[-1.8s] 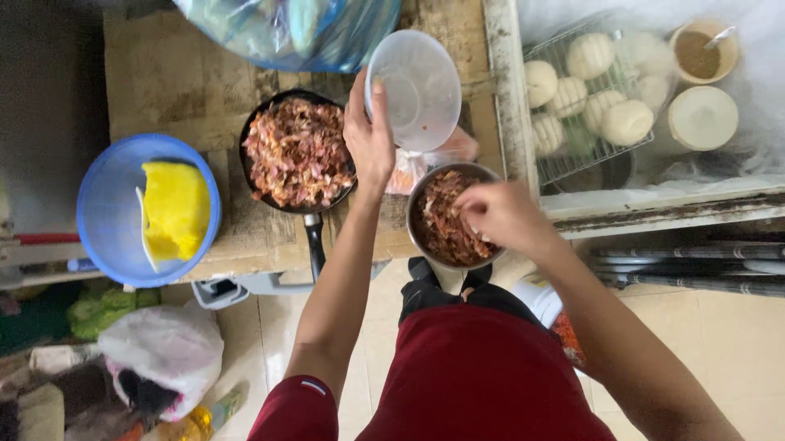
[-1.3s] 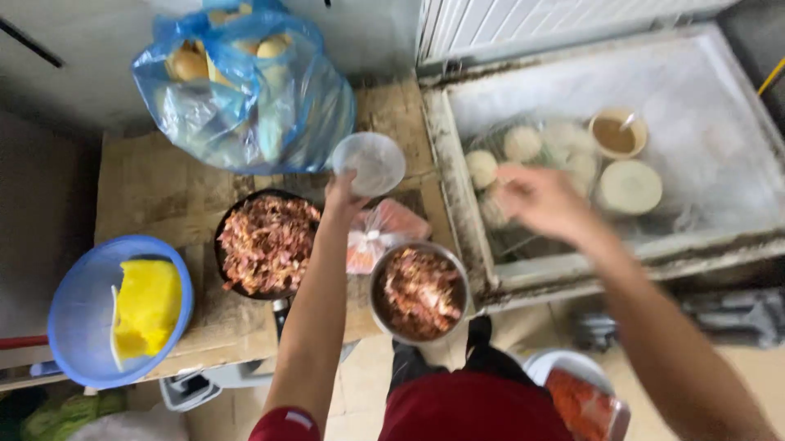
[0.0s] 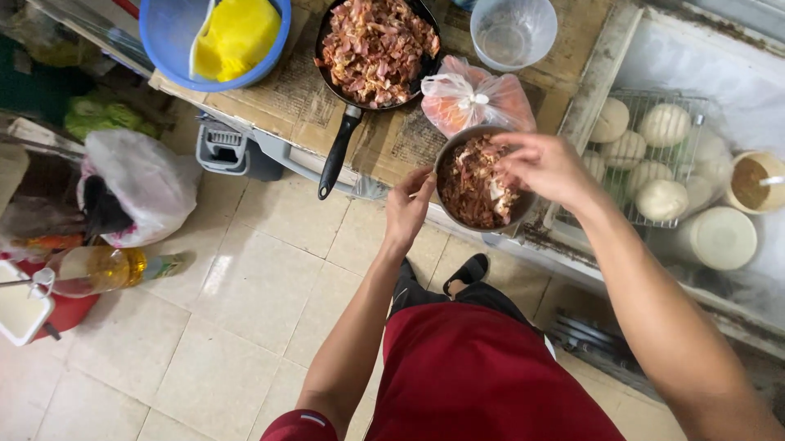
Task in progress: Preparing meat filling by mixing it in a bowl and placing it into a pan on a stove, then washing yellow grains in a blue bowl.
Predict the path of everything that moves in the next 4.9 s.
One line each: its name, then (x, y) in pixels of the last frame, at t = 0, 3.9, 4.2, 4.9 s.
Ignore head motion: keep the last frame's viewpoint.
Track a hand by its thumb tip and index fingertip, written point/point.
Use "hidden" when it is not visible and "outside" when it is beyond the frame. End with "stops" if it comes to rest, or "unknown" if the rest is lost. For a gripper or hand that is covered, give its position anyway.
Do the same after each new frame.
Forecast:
black frying pan with meat: (378, 49) (378, 49) (378, 49) (342, 55)
left hand: (431, 178)/(430, 168) (423, 125)/(421, 119) (328, 136)/(308, 130) (378, 173)/(361, 185)

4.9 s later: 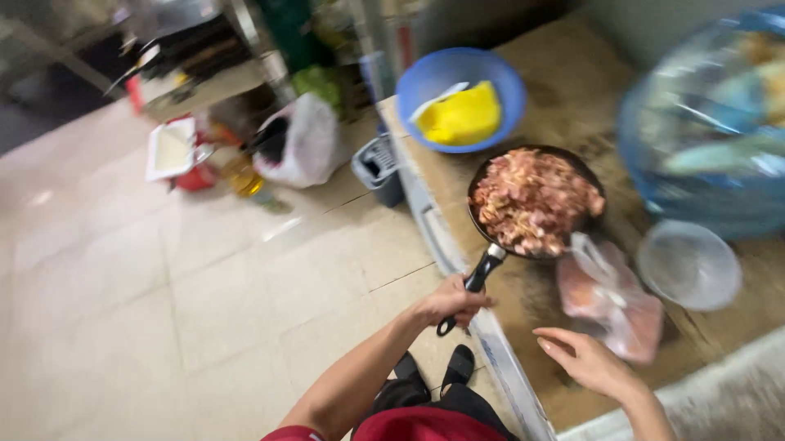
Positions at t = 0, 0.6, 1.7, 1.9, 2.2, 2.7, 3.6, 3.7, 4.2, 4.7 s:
black frying pan with meat: (536, 201) (334, 169) outside outside outside outside outside outside outside outside
left hand: (493, 301)/(471, 299) (330, 289)/(317, 294) outside outside outside outside/(7, 30) (107, 79)/(113, 73) (115, 82)/(120, 77) (107, 12)/(123, 11) (178, 13)/outside
right hand: (540, 346)/(537, 334) (251, 204)/(262, 195) outside/(9, 147) outside outside outside/(6, 31) outside outside outside (186, 23)/(182, 16)

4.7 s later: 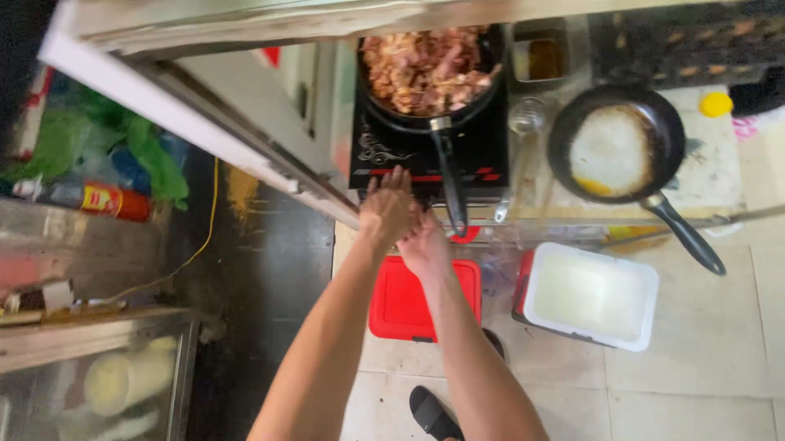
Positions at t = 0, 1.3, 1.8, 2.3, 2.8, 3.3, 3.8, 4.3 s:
black frying pan with meat: (429, 64) (429, 64) (429, 64) (429, 64) (482, 82) (496, 94) (463, 114) (463, 114)
aluminium pot lid: hidden hidden (438, 242) (504, 313) (535, 327) (542, 325) (550, 166) (444, 57)
left hand: (414, 209)/(406, 164) (398, 207)/(407, 160) (406, 202)/(409, 159) (415, 189)/(407, 159) (488, 161)/(477, 165) (483, 175)/(473, 172) (452, 197)/(469, 206) (417, 384)/(421, 373)
right hand: (429, 208)/(416, 206) (424, 192)/(432, 174) (450, 243)/(458, 230) (543, 322)/(550, 309) (583, 341)/(589, 326) (594, 337)/(601, 321) (619, 174)/(634, 159) (455, 19)/(472, 18)

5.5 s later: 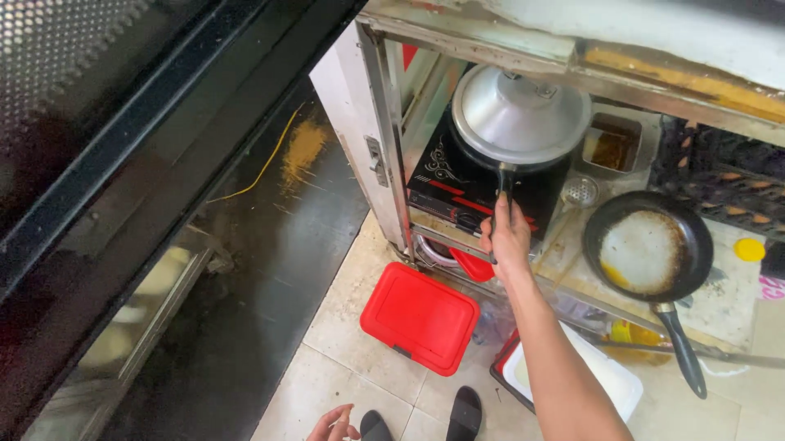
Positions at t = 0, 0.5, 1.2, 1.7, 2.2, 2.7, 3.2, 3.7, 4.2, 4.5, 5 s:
black frying pan with meat: (513, 157) (513, 156) (485, 187) hidden hidden hidden hidden hidden hidden hidden hidden
left hand: (346, 414)/(348, 407) (348, 427)/(353, 417) outside unknown
right hand: (502, 198)/(493, 199) (504, 196)/(493, 199) (308, 372)/(311, 345) outside outside unknown

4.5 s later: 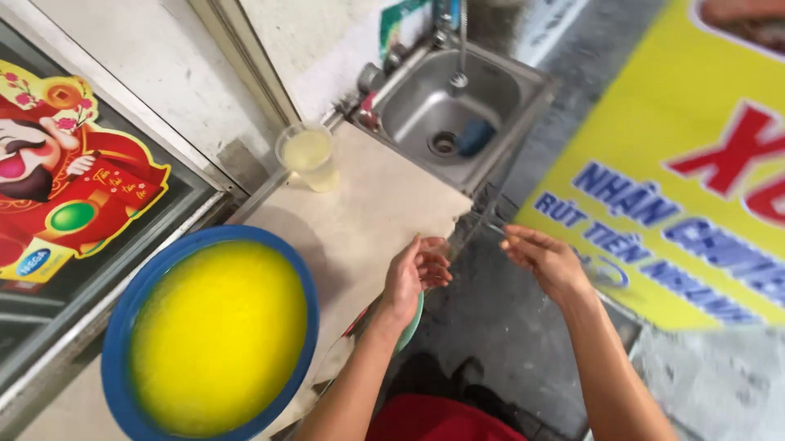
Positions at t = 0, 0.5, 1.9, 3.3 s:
left hand: (413, 235)/(440, 241) (404, 144)/(421, 145) (423, 104)/(420, 103) (424, 114)/(421, 115)
right hand: (514, 237)/(505, 229) (478, 101)/(463, 109) (416, 120)/(416, 129) (429, 117)/(421, 123)

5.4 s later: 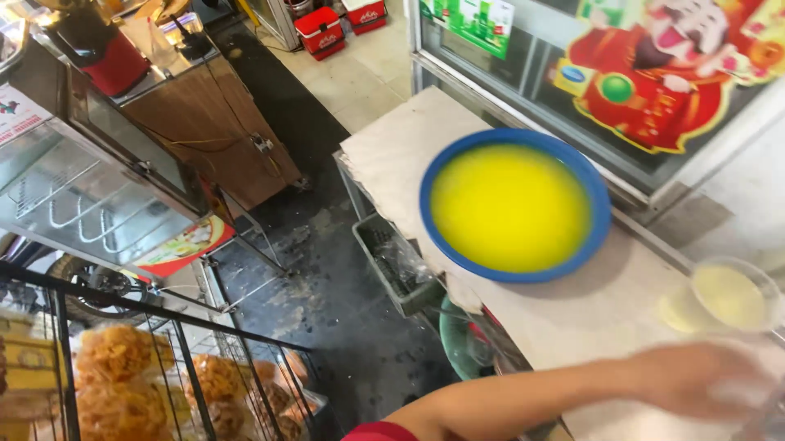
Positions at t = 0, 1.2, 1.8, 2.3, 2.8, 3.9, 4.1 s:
soaked yellow grains: (510, 207) (512, 208) (506, 200) (504, 190) (508, 213) (504, 191) (511, 206)
left hand: (743, 417)/(765, 386) (493, 157)/(489, 174) (512, 151)/(516, 169) (523, 132)/(537, 155) (485, 166)/(485, 190) (506, 141)/(521, 163) (480, 171)/(486, 188)

